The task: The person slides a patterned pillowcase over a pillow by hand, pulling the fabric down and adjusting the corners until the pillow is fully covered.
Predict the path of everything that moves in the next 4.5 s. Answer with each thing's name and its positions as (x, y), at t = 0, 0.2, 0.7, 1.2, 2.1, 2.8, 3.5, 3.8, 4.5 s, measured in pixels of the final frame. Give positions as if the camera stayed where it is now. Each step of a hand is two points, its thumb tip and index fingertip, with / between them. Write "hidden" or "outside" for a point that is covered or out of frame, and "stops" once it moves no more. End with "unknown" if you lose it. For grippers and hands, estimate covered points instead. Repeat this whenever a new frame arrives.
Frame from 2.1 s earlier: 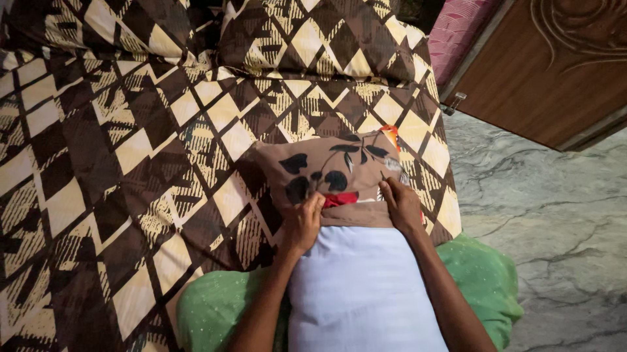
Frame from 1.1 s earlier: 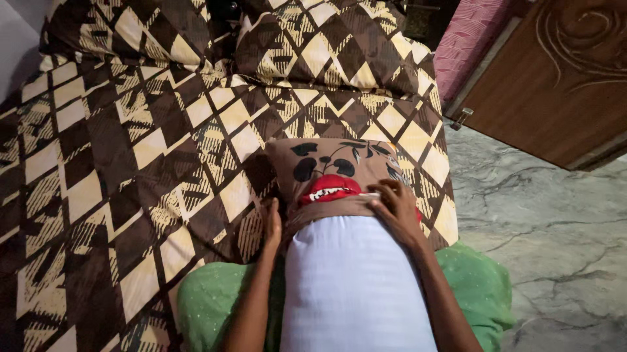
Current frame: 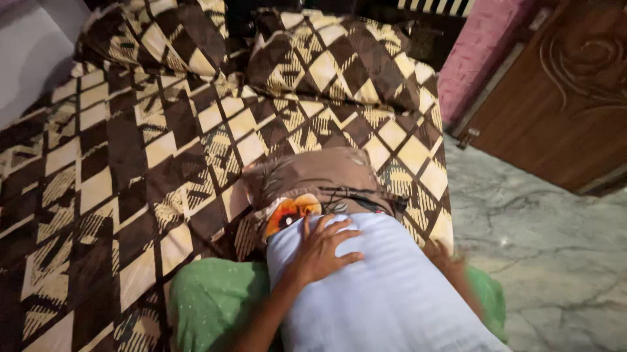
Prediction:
brown floral pillowcase: (321, 188) (316, 188) (308, 180) (312, 187) (312, 190) (313, 184) (312, 184) (312, 182) (320, 184)
white striped pillow: (366, 274) (358, 274) (341, 263) (346, 270) (344, 273) (343, 271) (340, 274) (340, 273) (351, 275)
left hand: (363, 257)/(359, 233) (370, 257)/(366, 231) (265, 187)/(269, 191) (270, 188)/(267, 189) (276, 194)/(272, 201) (274, 195)/(270, 201) (272, 194)/(267, 200) (269, 196)/(265, 202) (340, 178)/(331, 163)
right hand: (441, 243)/(446, 225) (465, 225)/(468, 204) (295, 179)/(287, 161) (298, 196)/(298, 182) (351, 179)/(350, 176) (341, 180)/(344, 174) (363, 186)/(367, 185) (367, 180)/(367, 179) (359, 187)/(357, 179)

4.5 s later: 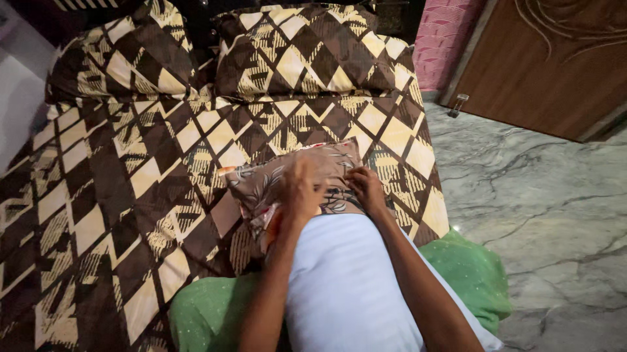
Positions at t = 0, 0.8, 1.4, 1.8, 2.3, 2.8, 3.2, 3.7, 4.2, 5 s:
left hand: (325, 179)/(313, 165) (317, 192)/(312, 199) (279, 207)/(271, 200) (279, 207)/(277, 207) (272, 209)/(276, 210) (283, 232)/(269, 205) (281, 228)/(270, 212) (284, 216)/(277, 210) (280, 210)/(276, 215) (280, 209)/(274, 214)
right hand: (349, 183)/(346, 176) (338, 177)/(339, 178) (314, 206)/(312, 196) (308, 201)/(308, 193) (296, 220)/(294, 207) (312, 199)/(316, 193) (305, 207)/(309, 198) (295, 219)/(293, 199) (340, 182)/(342, 175) (365, 175)/(367, 176)

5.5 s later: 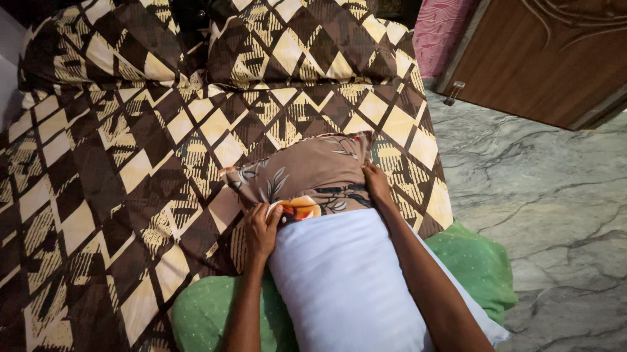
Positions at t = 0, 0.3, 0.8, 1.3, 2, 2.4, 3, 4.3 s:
left hand: (280, 206)/(273, 211) (278, 205)/(272, 210) (277, 205)/(271, 208) (277, 207)/(270, 213) (277, 207)/(269, 210) (281, 203)/(268, 196) (314, 180)/(310, 185) (249, 208)/(252, 205)
right hand: (364, 166)/(360, 168) (347, 169)/(348, 161) (346, 168)/(347, 168) (317, 193)/(314, 187) (340, 176)/(341, 173) (342, 168)/(342, 171) (337, 174)/(337, 175) (347, 172)/(345, 171)

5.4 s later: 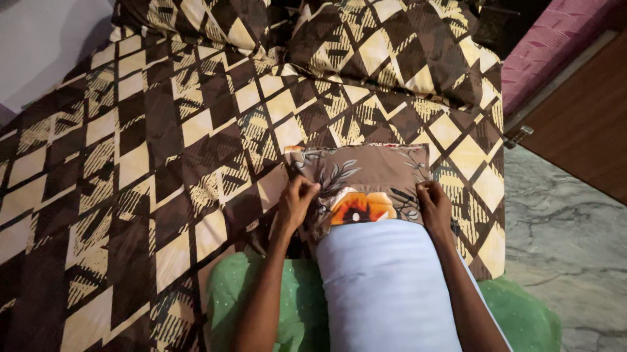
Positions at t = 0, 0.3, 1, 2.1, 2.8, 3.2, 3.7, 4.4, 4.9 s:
brown floral pillowcase: (362, 186) (361, 184) (361, 183) (393, 185) (396, 183) (394, 182) (393, 184) (411, 182) (407, 182)
white striped pillow: (390, 276) (386, 278) (386, 279) (399, 283) (403, 283) (398, 282) (394, 282) (415, 286) (410, 287)
left hand: (313, 188)/(308, 187) (320, 188)/(312, 181) (423, 198)/(415, 191) (454, 192)/(452, 185) (457, 202)/(449, 197) (451, 194)/(444, 184) (438, 198)/(434, 195) (433, 187)/(423, 179) (422, 186)/(417, 186)
right hand: (420, 187)/(417, 189) (434, 186)/(430, 184) (423, 193)/(424, 202) (443, 201)/(439, 205) (452, 197)/(447, 199) (457, 201)/(450, 200) (438, 212)/(438, 209) (459, 192)/(460, 192) (461, 191)/(457, 187)

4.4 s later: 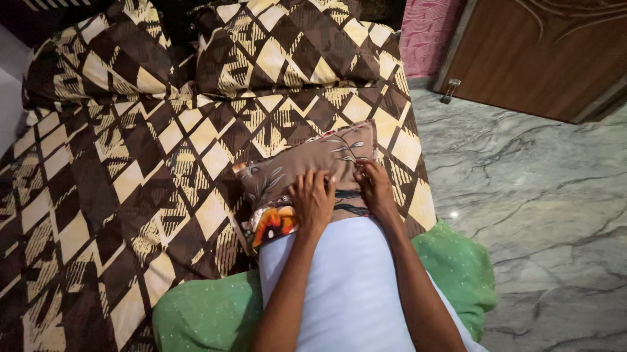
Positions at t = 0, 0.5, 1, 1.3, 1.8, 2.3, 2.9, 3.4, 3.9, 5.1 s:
brown floral pillowcase: (313, 181) (314, 181) (312, 181) (317, 185) (317, 185) (308, 183) (316, 189) (325, 189) stops
white striped pillow: (343, 275) (344, 277) (344, 278) (344, 280) (345, 280) (340, 275) (345, 277) (356, 276) (349, 275) (358, 276)
left hand: (333, 179)/(325, 174) (324, 181)/(322, 182) (304, 181)/(305, 171) (302, 191)/(297, 179) (308, 190)/(309, 187) (292, 215)/(278, 210) (286, 214)/(271, 205) (282, 212)/(281, 207) (277, 213)/(283, 204) (281, 215)/(277, 200)
right hand: (358, 176)/(359, 175) (365, 173)/(363, 170) (335, 189)/(334, 179) (335, 188)/(340, 188) (320, 202)/(318, 182) (320, 177)/(326, 179) (297, 199)/(300, 188) (314, 190)/(311, 180) (272, 225)/(257, 198) (331, 167)/(336, 170)

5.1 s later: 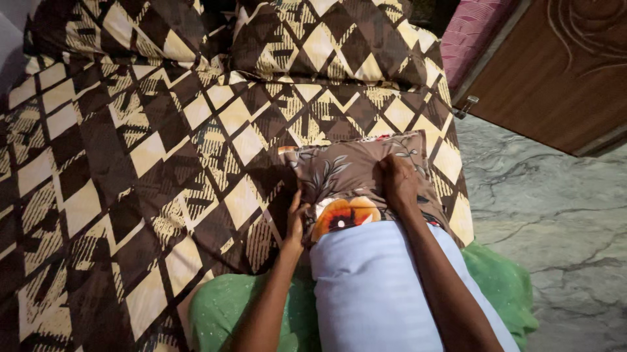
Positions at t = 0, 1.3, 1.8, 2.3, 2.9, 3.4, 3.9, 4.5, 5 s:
white striped pillow: (392, 277) (394, 278) (392, 279) (394, 281) (410, 287) (392, 280) stops
left hand: (307, 206)/(302, 189) (337, 211)/(336, 194) (335, 209)/(333, 208) (356, 228)/(339, 188) (328, 199)/(326, 197) (341, 228)/(338, 225) (316, 220)/(317, 202) (316, 220)/(318, 207) (331, 226)/(331, 202)
right hand: (381, 163)/(385, 167) (397, 163)/(402, 155) (397, 159)/(397, 172) (392, 158)/(390, 155) (338, 243)/(340, 235) (323, 226)/(323, 222) (318, 227)/(320, 211) (317, 228)/(320, 211) (360, 206)/(366, 197)

